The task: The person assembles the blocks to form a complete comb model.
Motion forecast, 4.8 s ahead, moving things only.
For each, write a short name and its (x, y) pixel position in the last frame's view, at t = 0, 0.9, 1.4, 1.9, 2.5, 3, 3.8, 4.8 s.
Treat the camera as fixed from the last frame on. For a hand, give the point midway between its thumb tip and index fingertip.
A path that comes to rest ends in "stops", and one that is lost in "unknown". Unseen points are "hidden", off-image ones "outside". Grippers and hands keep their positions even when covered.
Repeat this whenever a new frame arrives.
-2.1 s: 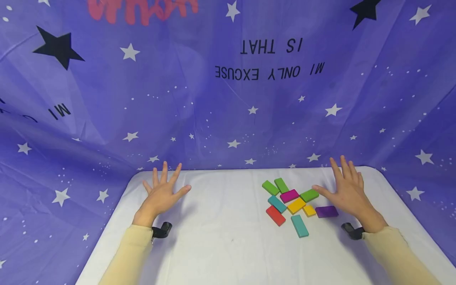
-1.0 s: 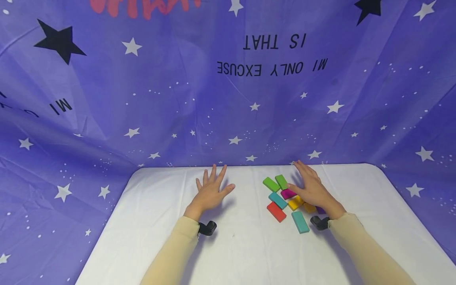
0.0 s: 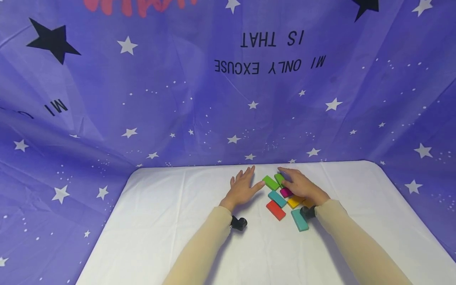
green rectangular block: (271, 183) (271, 182) (269, 182) (256, 182) (250, 184) (244, 184) (229, 186) (229, 184)
green rectangular block: (279, 179) (280, 180) (280, 180) (279, 180) (281, 180) (281, 179) (281, 178) (260, 169)
left hand: (258, 174) (270, 181) (268, 181) (256, 182) (250, 184) (245, 184) (227, 186) (228, 187)
right hand: (280, 176) (279, 179) (279, 179) (280, 179) (279, 179) (280, 179) (280, 179) (259, 170)

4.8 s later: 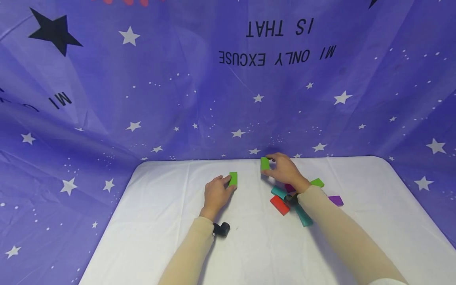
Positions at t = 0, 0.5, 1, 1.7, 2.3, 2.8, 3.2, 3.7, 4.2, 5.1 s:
green rectangular block: (265, 164) (248, 162) (239, 163) (234, 164) stops
left hand: (232, 181) (232, 181) (232, 181) (232, 181) (232, 181) (232, 181) (232, 181) (231, 179) (229, 171) (233, 172)
right hand: (264, 165) (246, 163) (236, 164) (232, 164) (231, 165) (232, 164) (233, 164) (234, 163) (251, 160) (280, 185)

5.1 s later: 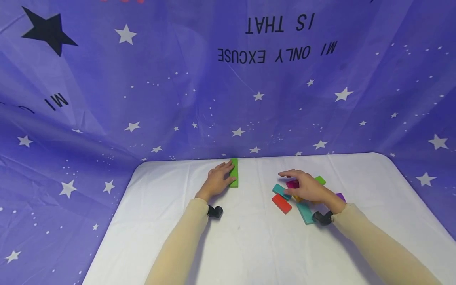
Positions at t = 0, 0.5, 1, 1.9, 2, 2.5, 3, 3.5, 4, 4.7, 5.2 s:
teal rectangular block: (281, 192) (281, 192) (282, 192) (280, 188) (279, 187) (270, 185) (258, 188) (248, 191) (241, 194) (235, 196) (235, 195)
right hand: (281, 183) (284, 192) (282, 193) (278, 188) (277, 187) (267, 186) (255, 189) (245, 191) (239, 196) (233, 197) (232, 197)

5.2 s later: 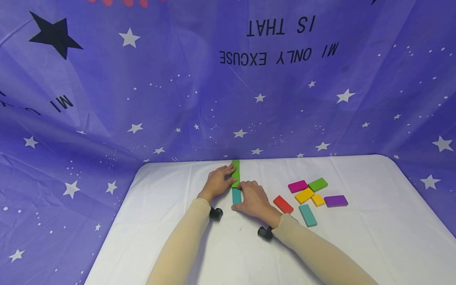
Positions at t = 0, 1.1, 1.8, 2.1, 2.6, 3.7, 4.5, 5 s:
small yellow square block: (318, 200) (318, 200) (318, 200) (318, 200) (318, 200) (318, 200) (318, 196) (311, 191)
right hand: (233, 199) (233, 198) (238, 195) (249, 191) (282, 196) (318, 197) (317, 199) (310, 193)

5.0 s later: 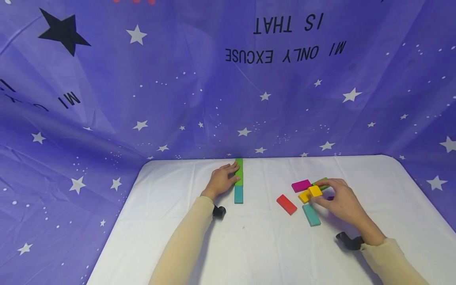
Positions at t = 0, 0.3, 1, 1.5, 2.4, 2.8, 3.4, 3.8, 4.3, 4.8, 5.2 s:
small yellow square block: (315, 191) (307, 190) (280, 193) (262, 197) (244, 205) (241, 207) stops
right hand: (314, 193) (306, 191) (278, 195) (261, 199) (242, 208) (239, 210) (240, 211) (239, 211) (238, 210) (238, 209) (249, 200)

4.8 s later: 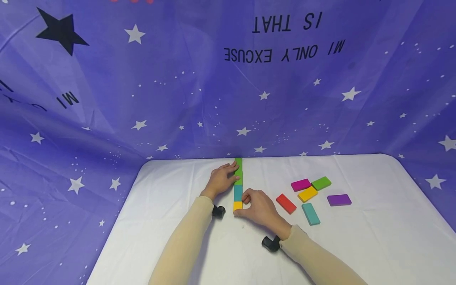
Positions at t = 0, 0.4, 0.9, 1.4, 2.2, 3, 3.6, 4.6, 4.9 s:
red rectangular block: (286, 203) (286, 203) (286, 203) (286, 203) (286, 204) (283, 204) (276, 200) (258, 207) (252, 213)
right hand: (238, 209) (249, 199) (271, 196) (283, 198) (284, 206) (282, 206) (274, 203) (256, 209) (250, 215)

